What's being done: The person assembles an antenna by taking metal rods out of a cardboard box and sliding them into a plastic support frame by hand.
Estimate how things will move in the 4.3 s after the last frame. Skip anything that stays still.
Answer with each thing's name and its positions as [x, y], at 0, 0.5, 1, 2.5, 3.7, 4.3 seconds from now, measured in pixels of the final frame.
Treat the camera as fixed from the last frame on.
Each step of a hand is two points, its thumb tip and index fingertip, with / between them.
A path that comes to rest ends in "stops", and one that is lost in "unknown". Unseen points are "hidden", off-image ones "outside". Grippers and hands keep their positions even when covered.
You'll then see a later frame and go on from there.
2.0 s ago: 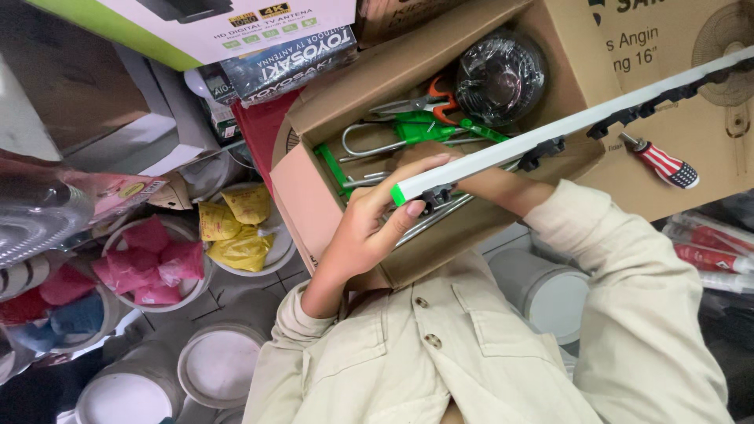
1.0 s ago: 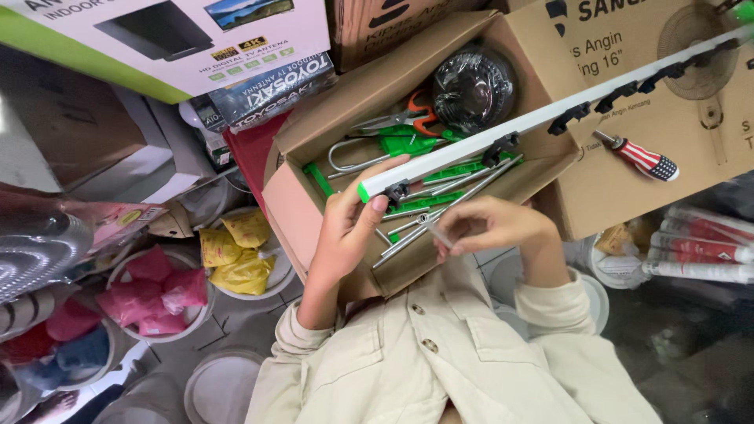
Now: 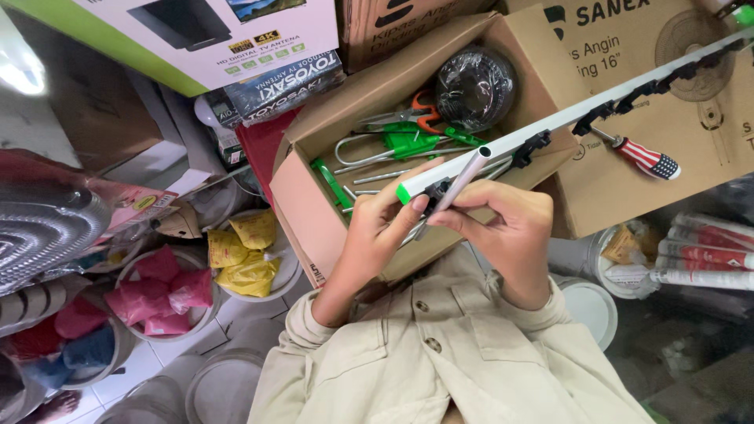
white antenna boom with black clips and green end caps: [577, 112] [552, 116] [533, 112] [548, 106] [561, 104] [558, 106]
silver metal rod: [454, 192] [473, 208] hidden hidden hidden hidden
silver metal rod: hidden hidden hidden [433, 212] [437, 170] [422, 168]
left hand: [425, 202]/[432, 164] [429, 197]/[439, 153] [408, 188]/[422, 152] [401, 182]/[414, 155] [402, 180]/[417, 151] [421, 193]/[413, 149]
right hand: [436, 213]/[457, 201] [483, 221]/[468, 202] [441, 181]/[430, 173] [430, 222]/[426, 217] [409, 216]/[401, 214] [403, 211]/[397, 216]

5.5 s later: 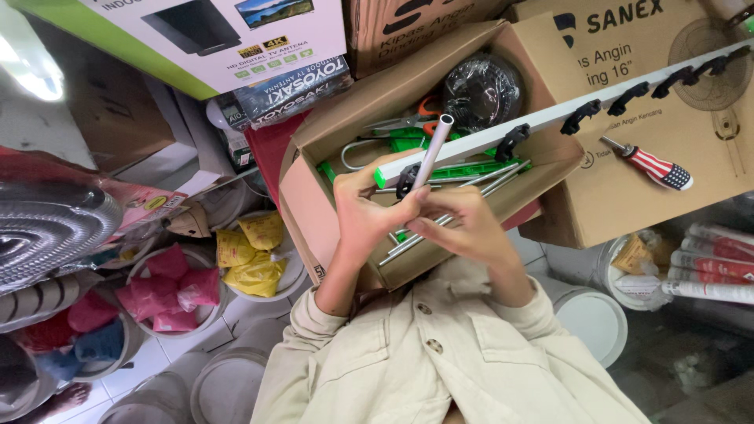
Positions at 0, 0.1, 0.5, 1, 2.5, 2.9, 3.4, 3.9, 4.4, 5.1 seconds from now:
white antenna boom with black clips and green end caps: [560, 112] [562, 113] [568, 116] [573, 117] [576, 123] [579, 122] [581, 125] [581, 124] [588, 126] [582, 119]
silver metal rod: [425, 168] [427, 172] [435, 179] [440, 174] [472, 181] [466, 187] [474, 190] [473, 184] [470, 193] [469, 177]
left hand: [424, 192]/[415, 154] [425, 193]/[415, 155] [432, 201]/[417, 165] [436, 201]/[420, 166] [448, 233]/[429, 171] [448, 219]/[429, 168] [454, 224]/[433, 190] [455, 210]/[436, 176] [461, 219]/[442, 171] [454, 206]/[441, 163]
right hand: [417, 220]/[415, 214] [444, 212]/[446, 204] [433, 176]/[422, 173] [435, 172]/[429, 176] [482, 181]/[463, 173] [467, 186]/[459, 178] [463, 201]/[445, 199] [462, 187]/[449, 196] [462, 197]/[455, 191] [453, 185]/[449, 181]

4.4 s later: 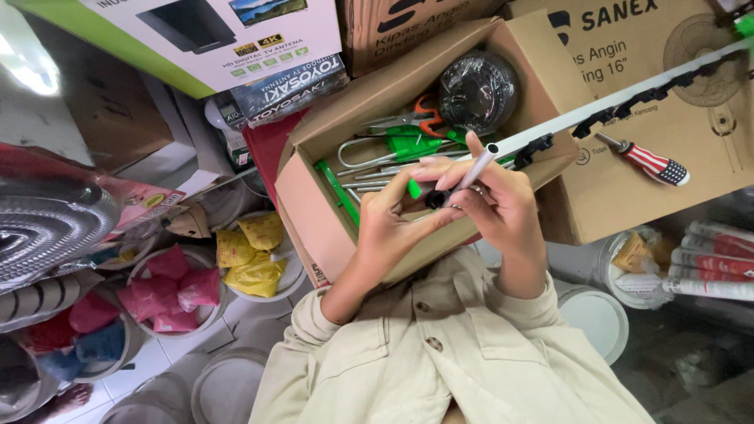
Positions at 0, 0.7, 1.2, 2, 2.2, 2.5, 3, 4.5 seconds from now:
white antenna boom with black clips and green end caps: [581, 114] [575, 108] [573, 106] [581, 105] [578, 101] [584, 103] [599, 104] [590, 105]
silver metal rod: [464, 184] [462, 167] [468, 163] [565, 167] [553, 154] [559, 145] [567, 158] [526, 174]
left hand: [455, 210]/[436, 163] [449, 198]/[435, 155] [440, 192]/[432, 152] [437, 186]/[438, 156] [435, 182]/[434, 153] [445, 184]/[446, 152] stops
right hand: [455, 187]/[449, 182] [446, 176]/[443, 171] [457, 168]/[451, 167] [574, 174]/[573, 155] [548, 144]/[551, 146] [545, 140]/[540, 139] [549, 170]/[548, 159] [494, 181]/[511, 170]

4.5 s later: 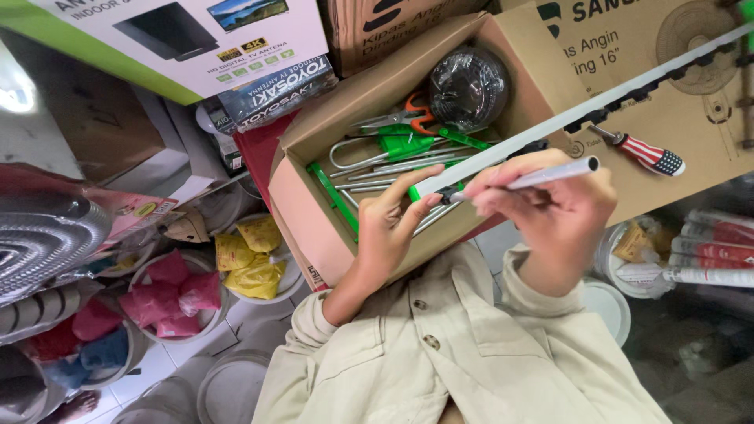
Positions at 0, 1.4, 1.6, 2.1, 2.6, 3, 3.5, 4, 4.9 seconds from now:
silver metal rod: [516, 183] [498, 170] [492, 170] [460, 181] [469, 180] [459, 186] [467, 187] [456, 187] [458, 175]
right hand: [485, 190]/[501, 178] [476, 177]/[480, 166] [467, 183]/[473, 160] [451, 185]/[460, 171] [470, 181]/[464, 184] [454, 189]/[451, 181] [463, 186]/[460, 183] [459, 179]/[456, 180] [474, 160]/[454, 155]

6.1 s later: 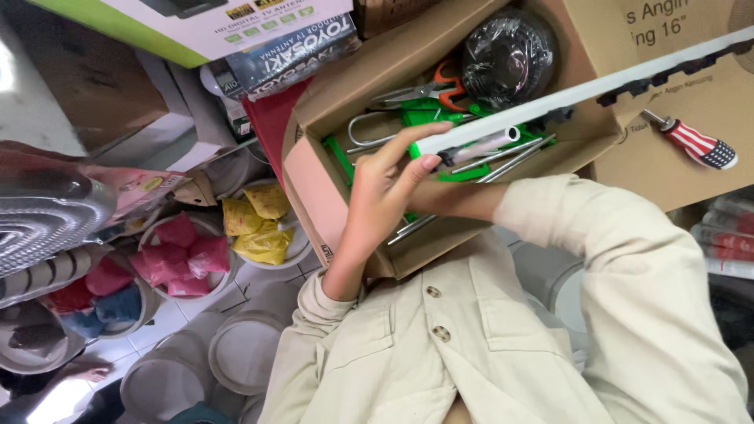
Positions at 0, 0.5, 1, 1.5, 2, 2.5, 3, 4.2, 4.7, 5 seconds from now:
white antenna boom with black clips and green end caps: [589, 90] [601, 78] [663, 23] [643, 26] [613, 51] [615, 54] [627, 50] [624, 58] [647, 41] [655, 36]
silver metal rod: [477, 148] [465, 128] [459, 37] [462, 54] [495, 93] [488, 103] [474, 94] [469, 101] [457, 73] [462, 60]
silver metal rod: hidden [421, 213] [591, 58] [488, 155] hidden hidden hidden hidden hidden hidden
left hand: [434, 157]/[443, 127] [434, 136]/[441, 115] [426, 50]/[444, 46] [434, 49]/[451, 39] [459, 103]/[469, 83] [454, 110]/[463, 88] [446, 101]/[456, 80] [444, 107]/[453, 89] [428, 79]/[444, 68] [433, 65]/[448, 58]
right hand: [387, 193]/[383, 185] [419, 228]/[414, 214] [564, 89]/[579, 70] [483, 166]/[487, 151] [416, 171]/[411, 161] [411, 166]/[403, 156] [430, 147]/[426, 140] [466, 160]/[462, 143] [560, 109]/[578, 82] [559, 102]/[581, 81]

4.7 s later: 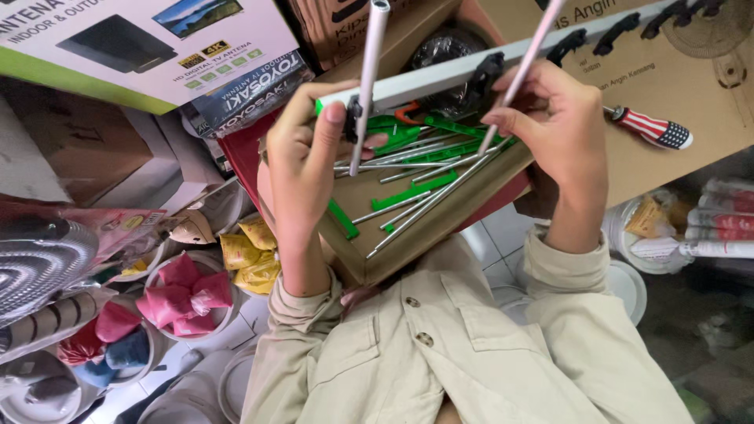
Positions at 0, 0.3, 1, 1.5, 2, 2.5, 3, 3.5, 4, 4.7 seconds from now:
white antenna boom with black clips and green end caps: [530, 46] [536, 40] [503, 65] [498, 58] [536, 21] [526, 14] [521, 17] [519, 16] [522, 8] [499, 20]
silver metal rod: [365, 94] [365, 82] [397, 127] [376, 126] [354, 64] [338, 55] [336, 56] [330, 48] [326, 52] [342, 62]
silver metal rod: hidden hidden hidden [415, 177] [505, 51] [476, 38] [479, 42] [478, 31] [481, 22] [419, 156]
left hand: [334, 104]/[356, 91] [334, 92]/[357, 81] [364, 138]/[373, 115] [346, 131]/[357, 112] [317, 68]/[343, 61] [302, 51]/[332, 46] [300, 54]/[330, 49] [297, 61]/[325, 52] [291, 55]/[321, 47] [317, 75]/[338, 55]
right hand: [488, 113]/[500, 86] [484, 107]/[501, 85] [395, 144]/[392, 151] [464, 181]/[453, 172] [488, 62]/[506, 56] [473, 45]/[493, 43] [482, 46]/[495, 40] [462, 64]/[449, 19] [465, 61]/[450, 20] [470, 167]/[457, 158]

